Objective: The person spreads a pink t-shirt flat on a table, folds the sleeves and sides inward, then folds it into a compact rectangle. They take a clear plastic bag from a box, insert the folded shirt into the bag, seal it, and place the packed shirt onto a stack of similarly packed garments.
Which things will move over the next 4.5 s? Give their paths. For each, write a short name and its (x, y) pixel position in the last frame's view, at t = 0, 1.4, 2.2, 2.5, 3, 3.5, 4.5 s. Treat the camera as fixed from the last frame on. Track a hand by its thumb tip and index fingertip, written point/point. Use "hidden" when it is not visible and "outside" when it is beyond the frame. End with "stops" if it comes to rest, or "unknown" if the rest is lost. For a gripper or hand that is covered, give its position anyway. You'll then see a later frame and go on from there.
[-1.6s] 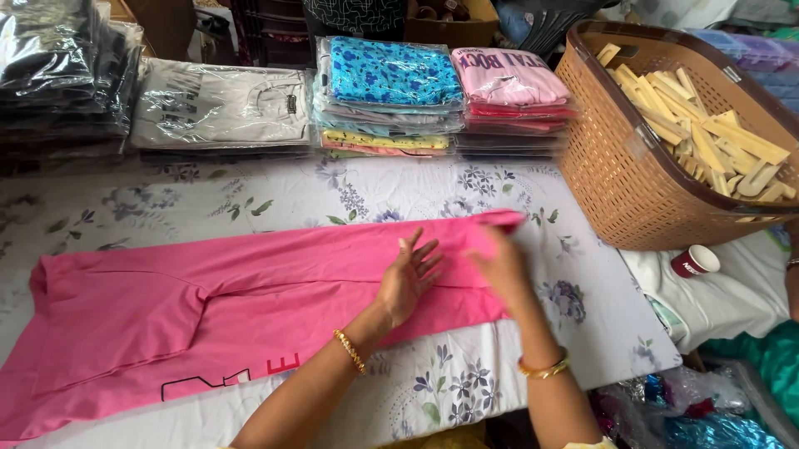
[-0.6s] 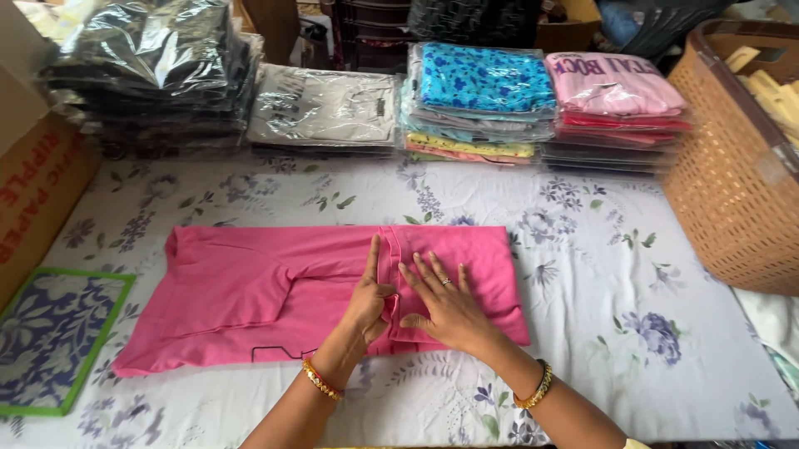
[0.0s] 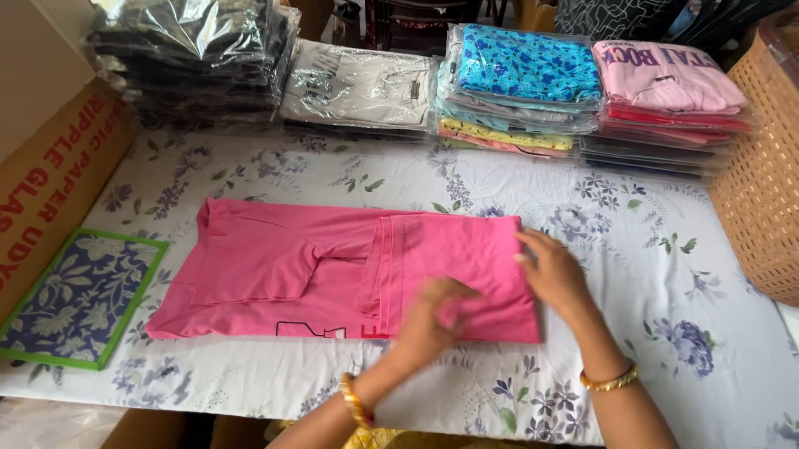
pink t-shirt: (356, 274) (329, 284) (304, 275) (279, 276) (254, 273) (241, 233) (460, 275)
left hand: (454, 313)/(478, 297) (322, 318)/(312, 268) (421, 321)/(431, 297) (238, 319)/(243, 305) (147, 312)/(117, 292) (156, 272)/(137, 231) (376, 303)/(392, 286)
right hand: (515, 258)/(516, 235) (351, 220)/(336, 199) (444, 203)/(434, 201) (289, 206)/(274, 184) (210, 205)/(205, 192) (316, 148)/(314, 132) (552, 322)/(545, 310)

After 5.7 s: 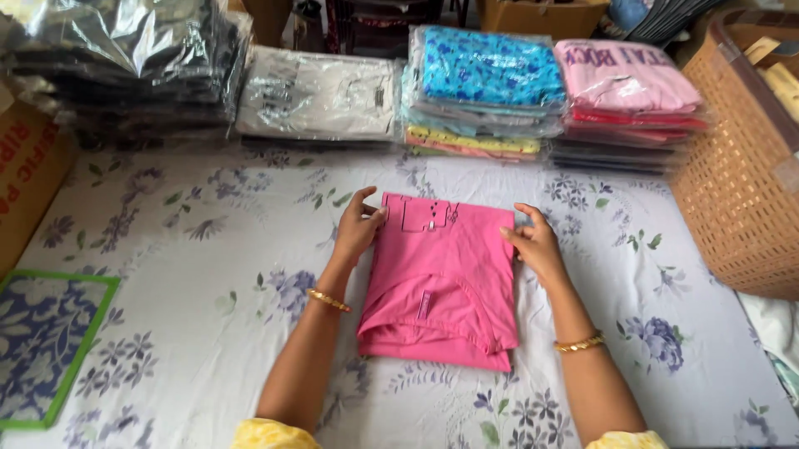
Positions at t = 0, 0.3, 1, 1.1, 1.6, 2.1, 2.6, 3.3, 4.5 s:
left hand: (381, 209)/(372, 186) (374, 281)/(377, 252) (384, 328)/(388, 318) (386, 332)/(384, 325) (483, 331)/(493, 312) (482, 319)/(493, 304) (505, 330)/(495, 319) (426, 353)/(446, 337) (385, 270)/(380, 278)
right hand: (502, 232)/(514, 208) (503, 297)/(507, 257) (510, 339)/(504, 329) (515, 337)/(510, 328) (517, 328)/(512, 318) (499, 346)/(528, 296) (490, 337)/(519, 291) (536, 355)/(527, 317) (501, 296)/(502, 274)

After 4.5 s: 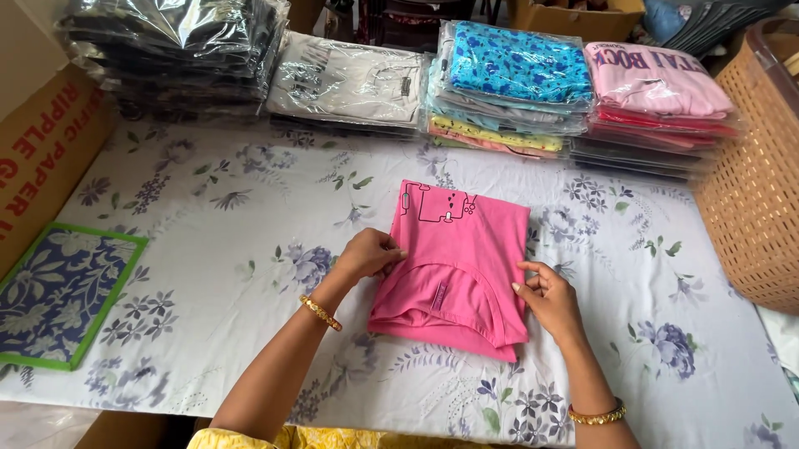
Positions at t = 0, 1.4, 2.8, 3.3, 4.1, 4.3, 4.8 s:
left hand: (402, 252)/(397, 259) (395, 236)/(399, 223) (506, 330)/(503, 323) (511, 343)/(516, 329) (499, 348)/(506, 334) (504, 360)/(509, 343) (381, 309)/(386, 285)
right hand: (515, 288)/(517, 266) (536, 302)/(534, 277) (535, 351)/(550, 309) (530, 342)/(515, 304) (521, 243)/(534, 225) (517, 237)/(526, 218) (513, 345)/(505, 315)

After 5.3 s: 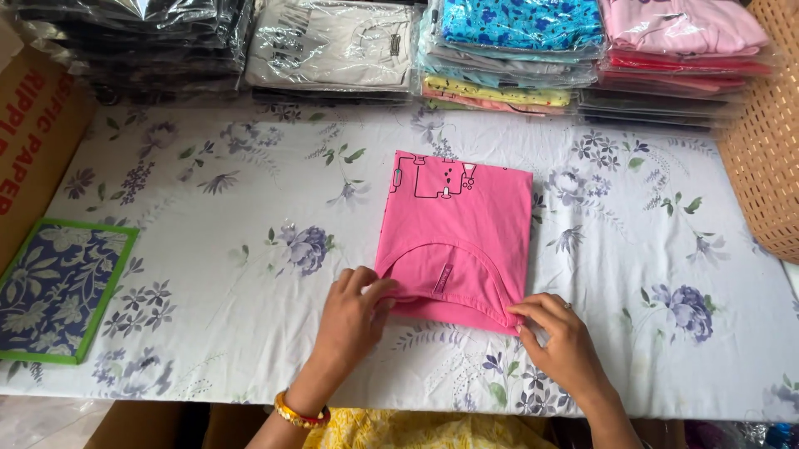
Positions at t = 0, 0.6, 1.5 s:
left hand: (389, 302)/(395, 285) (403, 313)/(423, 294) (373, 314)/(376, 271)
right hand: (520, 325)/(513, 308) (522, 328)/(515, 316) (495, 381)/(505, 308)

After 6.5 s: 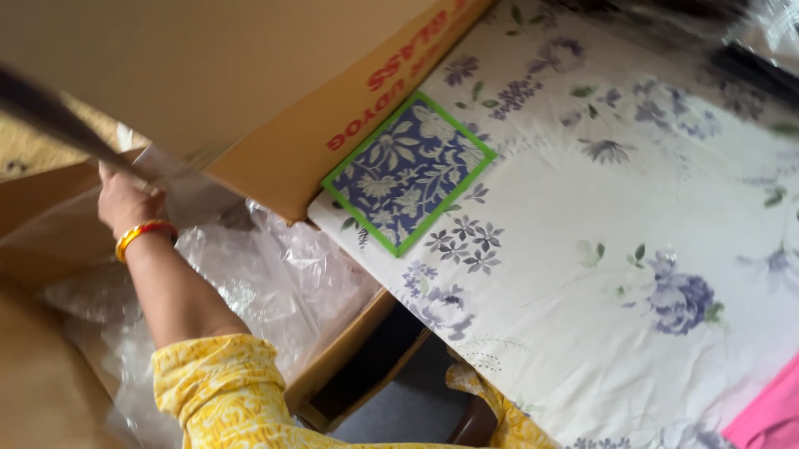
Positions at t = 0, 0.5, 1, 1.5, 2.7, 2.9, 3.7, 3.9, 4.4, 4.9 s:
pink t-shirt: (772, 418) (772, 418) (772, 418) (772, 418) (772, 418) (772, 418) (772, 418) (772, 418) outside outside
clear plastic bag: (175, 193) (110, 174) (497, 325) outside outside outside (665, 276) (637, 262) (639, 271) (639, 271)
left hand: (162, 185)/(152, 178) (51, 164)/(14, 142) outside outside (681, 220)/(707, 168) outside (652, 293)/(682, 210) (609, 274)/(643, 217) (777, 394)/outside (761, 424)/outside

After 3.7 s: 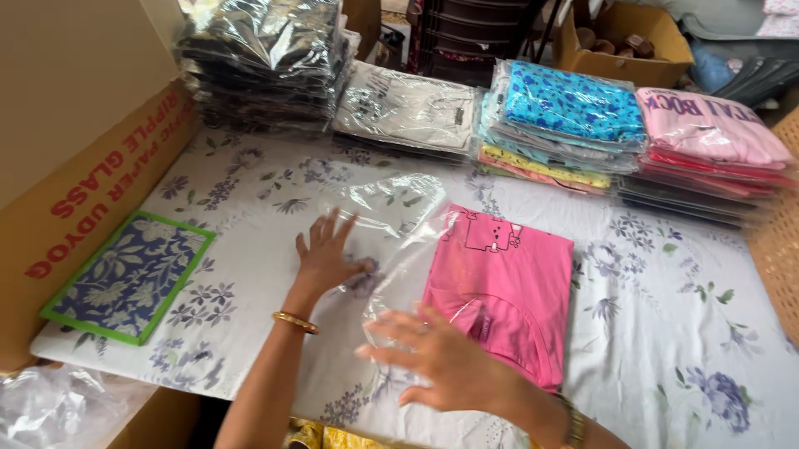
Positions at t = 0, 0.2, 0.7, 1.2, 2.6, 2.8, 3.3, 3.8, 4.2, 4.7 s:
pink t-shirt: (502, 293) (502, 293) (498, 294) (499, 297) (534, 293) (539, 294) (552, 291) (544, 263) (460, 323) (443, 312)
clear plastic bag: (362, 256) (348, 257) (344, 261) (344, 261) (327, 273) (337, 266) (352, 247) (346, 239) (346, 236) (393, 218)
left hand: (372, 272)/(354, 213) (344, 276)/(343, 229) (450, 288)/(459, 249) (455, 310)/(451, 254) (367, 314)/(358, 266) (392, 295)/(387, 261) (413, 289)/(407, 268) (410, 262)/(409, 260) (400, 247)/(398, 252) (424, 263)/(422, 259)
right hand: (401, 403)/(362, 349) (535, 312)/(546, 276) (551, 325)/(580, 284) (563, 319)/(574, 293) (540, 318)/(544, 263) (548, 320)/(553, 264) (554, 318)/(564, 264) (557, 301)/(560, 237) (517, 351)/(453, 306) (492, 329)/(442, 291)

